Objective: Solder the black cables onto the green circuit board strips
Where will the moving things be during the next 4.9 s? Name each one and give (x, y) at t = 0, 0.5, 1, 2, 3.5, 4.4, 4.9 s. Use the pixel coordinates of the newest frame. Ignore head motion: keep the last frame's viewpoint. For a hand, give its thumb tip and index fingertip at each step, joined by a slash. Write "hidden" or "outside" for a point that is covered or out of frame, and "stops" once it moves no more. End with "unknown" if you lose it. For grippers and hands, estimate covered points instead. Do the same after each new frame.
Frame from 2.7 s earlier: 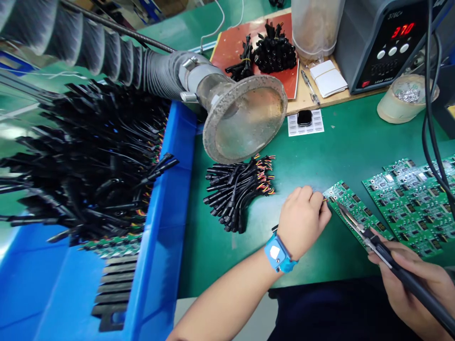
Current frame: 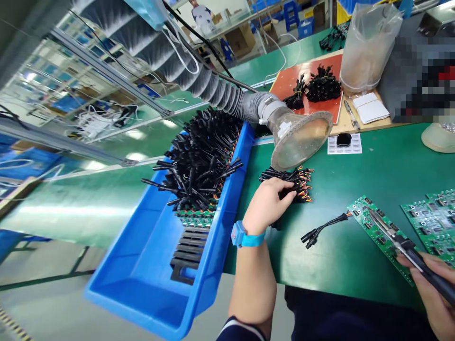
soldering iron: hidden hidden (429, 270) hidden (425, 250) (420, 244) (419, 243)
black split cable: hidden hidden (300, 187) (353, 247) (372, 251) (355, 244) (353, 257)
left hand: (294, 191)/(296, 186) (295, 188)/(300, 186) (305, 179)/(311, 168) (368, 232)/(357, 218) (396, 251)/(370, 230) (388, 240)/(381, 241) (381, 239)/(376, 243)

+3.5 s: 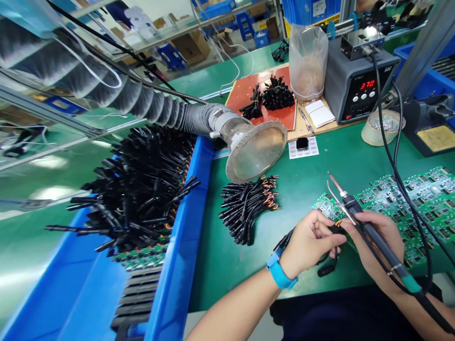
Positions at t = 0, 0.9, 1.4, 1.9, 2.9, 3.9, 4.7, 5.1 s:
soldering iron: (373, 234) (369, 230) (367, 230) (362, 235) (382, 282) (381, 279) (383, 274) (381, 275)
black split cable: (334, 246) (320, 244) (318, 258) (320, 249) (314, 259) stops
left hand: (351, 241)/(332, 226) (345, 233)/(341, 235) (337, 234)/(337, 238) (340, 236)/(339, 233) (321, 232)/(321, 229) stops
right hand: (347, 226)/(357, 218) (343, 224)/(352, 208) (345, 233)/(352, 213) (341, 229)/(346, 215) (371, 278)/(363, 271) (371, 274)/(362, 262) (376, 273)/(370, 256) (371, 272)/(363, 259)

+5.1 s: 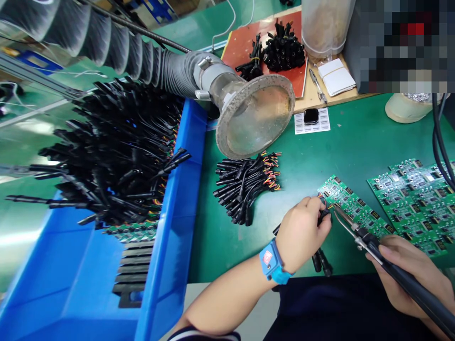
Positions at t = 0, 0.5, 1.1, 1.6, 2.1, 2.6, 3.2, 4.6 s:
left hand: (326, 218)/(326, 214) (326, 219)/(331, 212) stops
right hand: (376, 262)/(374, 251) (373, 260)/(368, 254) (372, 258)/(366, 246) (370, 259)/(366, 247) (370, 258)/(364, 249) (372, 259)/(367, 247) (372, 259)/(367, 246) (375, 262)/(373, 245)

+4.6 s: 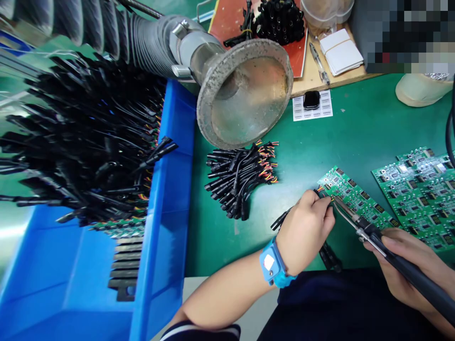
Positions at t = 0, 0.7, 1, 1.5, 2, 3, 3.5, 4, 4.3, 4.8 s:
soldering iron: (395, 260) (414, 248) (408, 250) (401, 257) (398, 257) (391, 256) (385, 254) (384, 252) (394, 256) (394, 252)
green circuit board strip: (356, 200) (356, 200) (356, 200) (349, 195) stops
black split cable: (323, 244) (324, 245) (319, 244) (301, 222) (307, 201) (296, 205) stops
left hand: (330, 209)/(332, 203) (331, 212)/(332, 202) (326, 213)/(331, 200) (316, 199)/(321, 193) (318, 199)/(317, 194) (322, 199)/(315, 201) (320, 199)/(314, 202) (320, 199)/(317, 202) stops
right hand: (378, 257)/(378, 242) (396, 247)/(400, 244) (392, 247)/(385, 236) (385, 251)/(382, 247) unknown

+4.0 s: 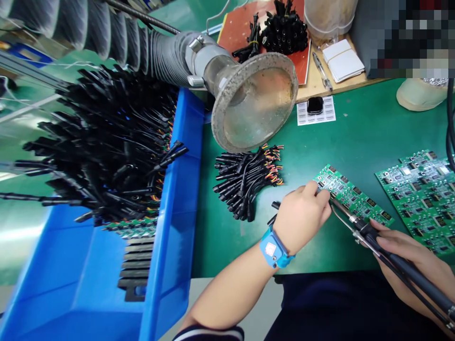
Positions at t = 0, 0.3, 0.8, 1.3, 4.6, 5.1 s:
soldering iron: (390, 252) (399, 257) (399, 253) (394, 252) hidden (421, 236)
left hand: (325, 200)/(321, 203) (324, 200)/(322, 203) (325, 203)/(324, 203) (325, 204)/(326, 205) (184, 152)/(169, 146) (189, 155)/(182, 152)
right hand: (377, 253)/(371, 242) (386, 256)/(383, 245) (394, 259)/(390, 247) (382, 252)/(381, 242) unknown

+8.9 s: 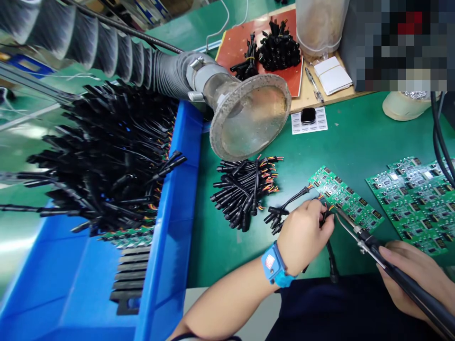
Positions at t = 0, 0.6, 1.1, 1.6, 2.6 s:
black split cable: (329, 244) (329, 244) (329, 245) (326, 244) (315, 237)

